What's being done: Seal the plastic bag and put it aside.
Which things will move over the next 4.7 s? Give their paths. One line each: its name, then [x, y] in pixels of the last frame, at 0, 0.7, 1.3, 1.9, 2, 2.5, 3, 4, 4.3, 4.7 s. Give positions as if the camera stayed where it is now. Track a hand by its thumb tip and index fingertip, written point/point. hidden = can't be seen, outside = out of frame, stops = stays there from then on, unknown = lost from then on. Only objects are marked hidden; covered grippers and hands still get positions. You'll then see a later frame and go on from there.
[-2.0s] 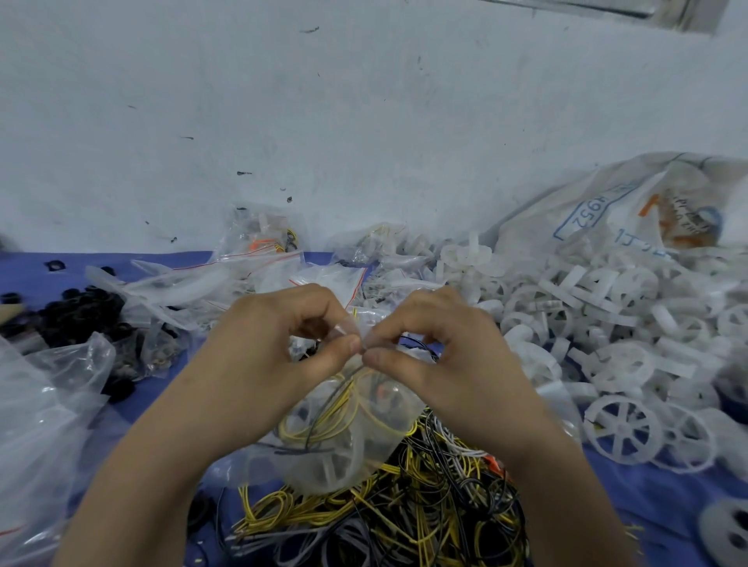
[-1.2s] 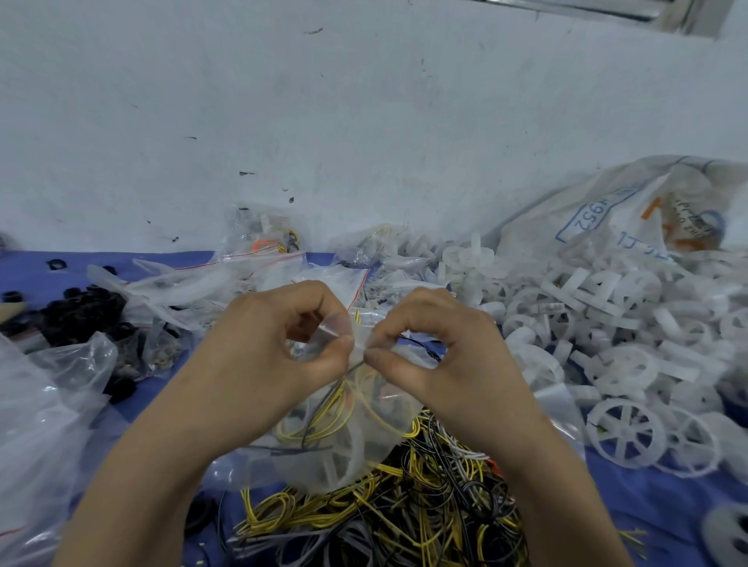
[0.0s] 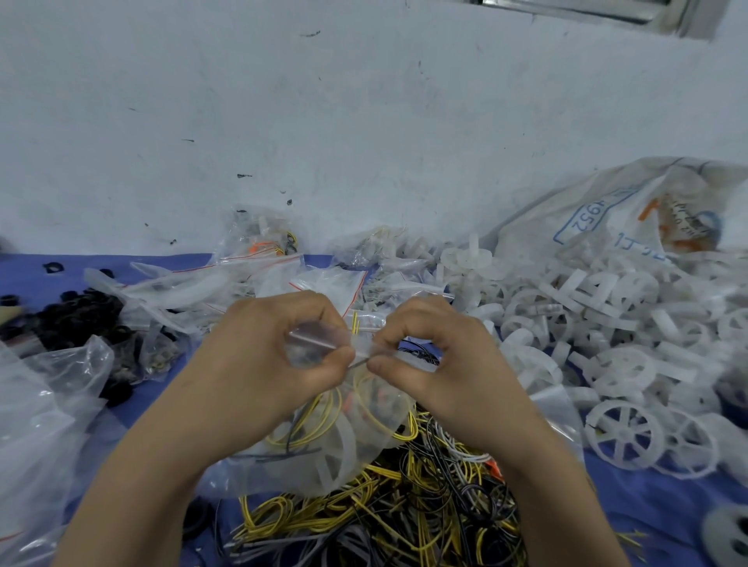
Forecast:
left hand: [359, 353]/[350, 359] [352, 366]/[349, 370] [348, 359]/[342, 370] [337, 353]/[336, 359] [337, 353]/[331, 364] [333, 352]/[329, 361] [328, 351]/[324, 359] [366, 355]/[366, 343] [360, 347]/[357, 300] [346, 334]/[346, 236]
right hand: [364, 361]/[371, 361] [365, 366]/[375, 368] [373, 362]/[381, 366] [387, 359]/[394, 363] [387, 357]/[395, 362] [395, 360]/[409, 363] [402, 358]/[431, 372] [359, 356]/[359, 356] [367, 354]/[373, 358] [375, 355]/[390, 362]

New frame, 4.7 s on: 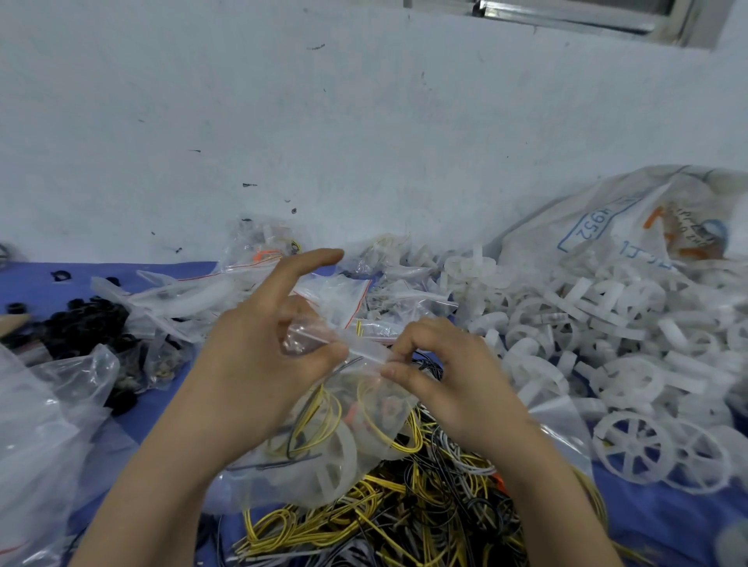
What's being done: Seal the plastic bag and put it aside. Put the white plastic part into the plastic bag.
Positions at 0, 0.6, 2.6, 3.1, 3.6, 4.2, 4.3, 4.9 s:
clear zip bag filled with cables and wheels: [325, 427] [315, 410] hidden hidden hidden hidden hidden hidden
clear zip bag: hidden hidden hidden hidden [217, 275] [350, 412] [345, 412] [342, 451]
left hand: [350, 344]/[351, 247] [288, 298]/[274, 233] outside/[30, 208] unknown
right hand: [379, 365]/[394, 373] [379, 354]/[421, 392] [329, 332]/[337, 399] [362, 334]/[359, 377] [346, 334]/[325, 349] [410, 313]/[412, 316] [377, 327]/[387, 344] [372, 352]/[369, 393]

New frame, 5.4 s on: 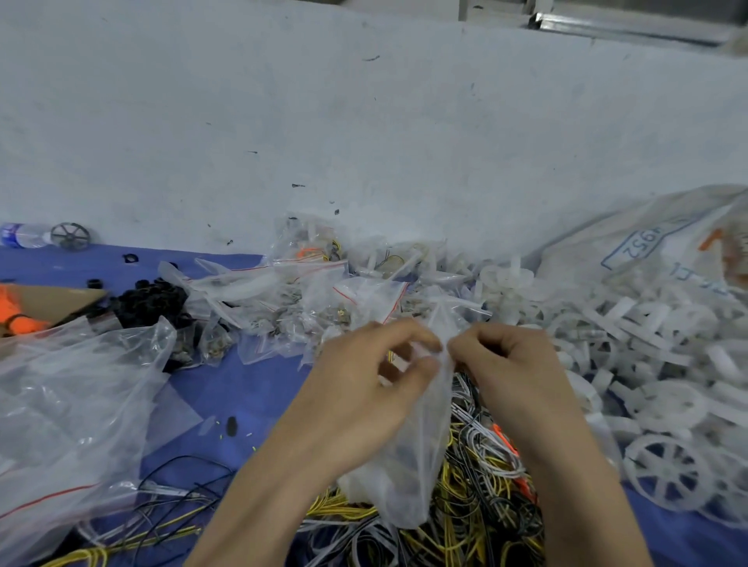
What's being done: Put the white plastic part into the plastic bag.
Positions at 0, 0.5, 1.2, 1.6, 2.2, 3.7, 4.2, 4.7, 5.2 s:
clear zip bag: [409, 427] [419, 399] [240, 298] [230, 327] [369, 351] [420, 391] [424, 396] [432, 402] [429, 401]
small packet of metal hardware: [328, 344] [328, 344] [328, 344] [328, 352] [483, 330] hidden hidden hidden hidden
bunch of white plastic wheels: hidden hidden hidden hidden hidden [658, 401] [658, 401] [642, 398] [617, 388]
left hand: [438, 357]/[455, 356] [427, 430]/[410, 431] [240, 304]/[205, 323] [230, 317]/[224, 318] [360, 359]/[374, 309] [392, 355]/[396, 289] [400, 363]/[407, 297] [412, 368]/[420, 300] [401, 366]/[416, 303]
right hand: [447, 345]/[455, 375] [475, 328]/[508, 329] [381, 296]/[370, 304] [344, 359]/[340, 347] [487, 305]/[461, 295] [587, 414]/[579, 409] [569, 406]/[567, 396] [571, 406]/[568, 399] [594, 389]/[612, 392]

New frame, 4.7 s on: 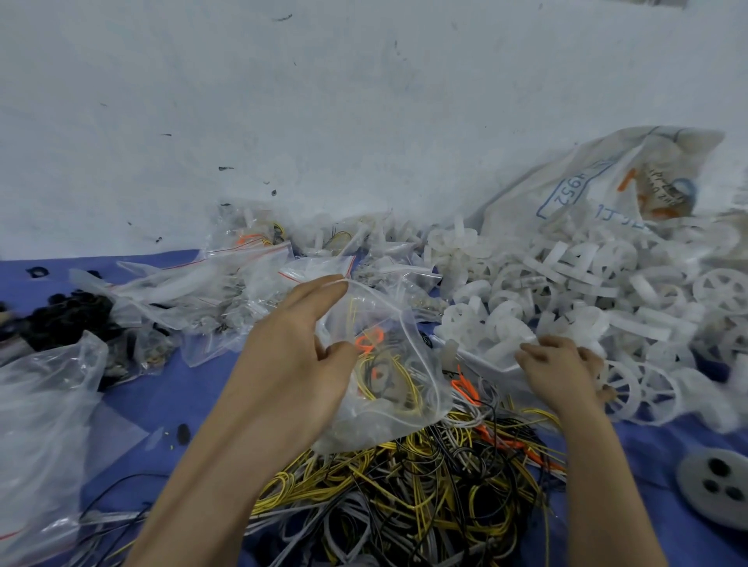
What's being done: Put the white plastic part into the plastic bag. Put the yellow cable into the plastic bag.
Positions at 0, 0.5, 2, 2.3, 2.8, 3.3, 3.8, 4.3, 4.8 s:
clear zip bag: [380, 368] [378, 369] [382, 370] [379, 369] [379, 378] [384, 363] [369, 354] [304, 322] [293, 324]
bunch of white plastic wheels: [579, 331] [557, 326] [443, 251] [412, 295] [387, 331] [388, 324] [378, 333] [327, 313] [308, 320]
left hand: [354, 338]/[356, 268] [344, 338]/[352, 271] [350, 329]/[358, 263] [342, 336]/[358, 261] [371, 338]/[405, 297] [365, 345]/[410, 289] [353, 337]/[364, 255] [267, 288]/[249, 198] [235, 290]/[227, 208]
right hand: [519, 350]/[516, 344] [537, 331]/[553, 330] [499, 231]/[436, 243] [424, 291]/[401, 289] [396, 335]/[376, 327] [388, 339]/[384, 318] [397, 343]/[371, 344] [453, 331]/[449, 341] [453, 401]/[455, 387]

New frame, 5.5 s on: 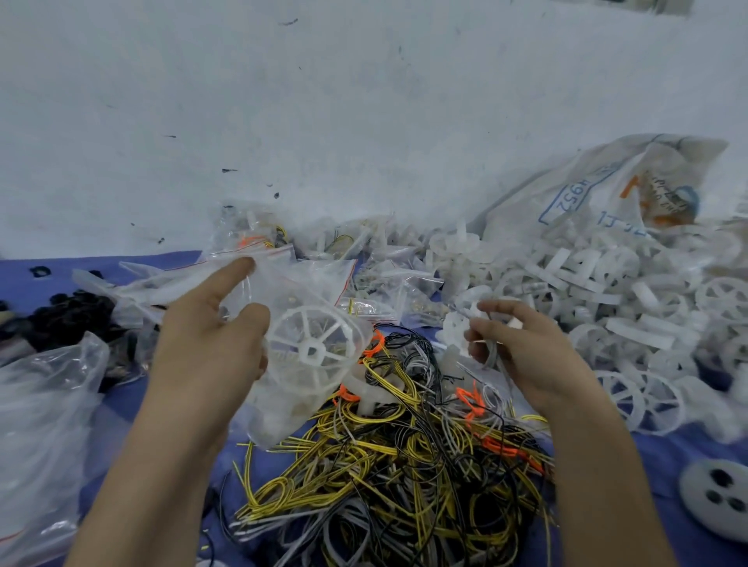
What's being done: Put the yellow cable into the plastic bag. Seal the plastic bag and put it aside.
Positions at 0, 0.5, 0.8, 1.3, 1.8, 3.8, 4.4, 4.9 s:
clear zip bag: [304, 351] [299, 365] [295, 367] [301, 374] [283, 360] [413, 434] [392, 432] [342, 414]
bunch of white plastic wheels: [311, 351] [306, 359] [299, 371] [309, 385] [295, 355] hidden hidden [330, 439]
coiled yellow cable: [392, 380] [392, 380] [391, 361] [395, 354] [441, 354] hidden hidden [366, 418]
coiled gray cable: [489, 345] hidden hidden hidden hidden hidden hidden [314, 474]
left hand: [253, 313]/[257, 246] [255, 324]/[255, 262] [244, 319]/[263, 264] [266, 322]/[281, 269] [249, 302]/[281, 277] [510, 437]/[489, 426] [475, 388]/[460, 397] [402, 319]/[380, 333]
right hand: [472, 320]/[473, 310] [390, 354]/[395, 353] [389, 372]/[402, 385] [387, 363]/[393, 353] [412, 350]/[431, 366] unknown

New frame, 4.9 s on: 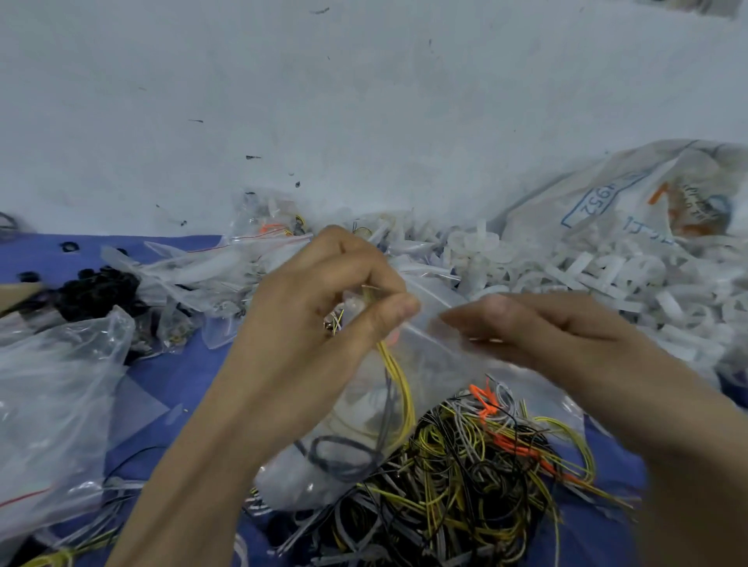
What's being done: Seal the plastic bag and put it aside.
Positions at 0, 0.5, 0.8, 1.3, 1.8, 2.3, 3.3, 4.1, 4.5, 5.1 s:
clear zip bag: [368, 397] [368, 396] [352, 420] [397, 438] [369, 427] [373, 419] [366, 413] [352, 421] [352, 421] [339, 415]
bunch of white plastic wheels: [356, 421] [351, 425] [344, 442] [342, 449] [339, 457] [344, 456] [336, 449] [330, 454] [331, 451] [324, 449]
coiled yellow cable: [392, 403] [386, 390] [382, 414] [391, 458] [357, 443] [359, 437] [354, 430] [352, 433] [349, 429] [339, 427]
coiled gray cable: [347, 450] [339, 455] [334, 466] [349, 487] [321, 488] [328, 486] [324, 478] [318, 483] [319, 479] [313, 478]
left hand: [432, 309]/[409, 322] [409, 286]/[398, 304] [427, 303]/[419, 324] [490, 359]/[474, 363] [425, 354]/[410, 338] [418, 319]/[400, 343] [400, 322]/[390, 333] [401, 335]/[400, 342] [409, 329]/[403, 339] [401, 319]/[404, 324]
right hand: [455, 310]/[417, 331] [481, 296]/[455, 310] [404, 354]/[380, 357] [412, 416]/[365, 427] [436, 358]/[402, 370] [392, 347]/[402, 323] [408, 338]/[412, 339] [398, 341]/[401, 342] [407, 341]/[410, 342] [414, 342]/[418, 335]

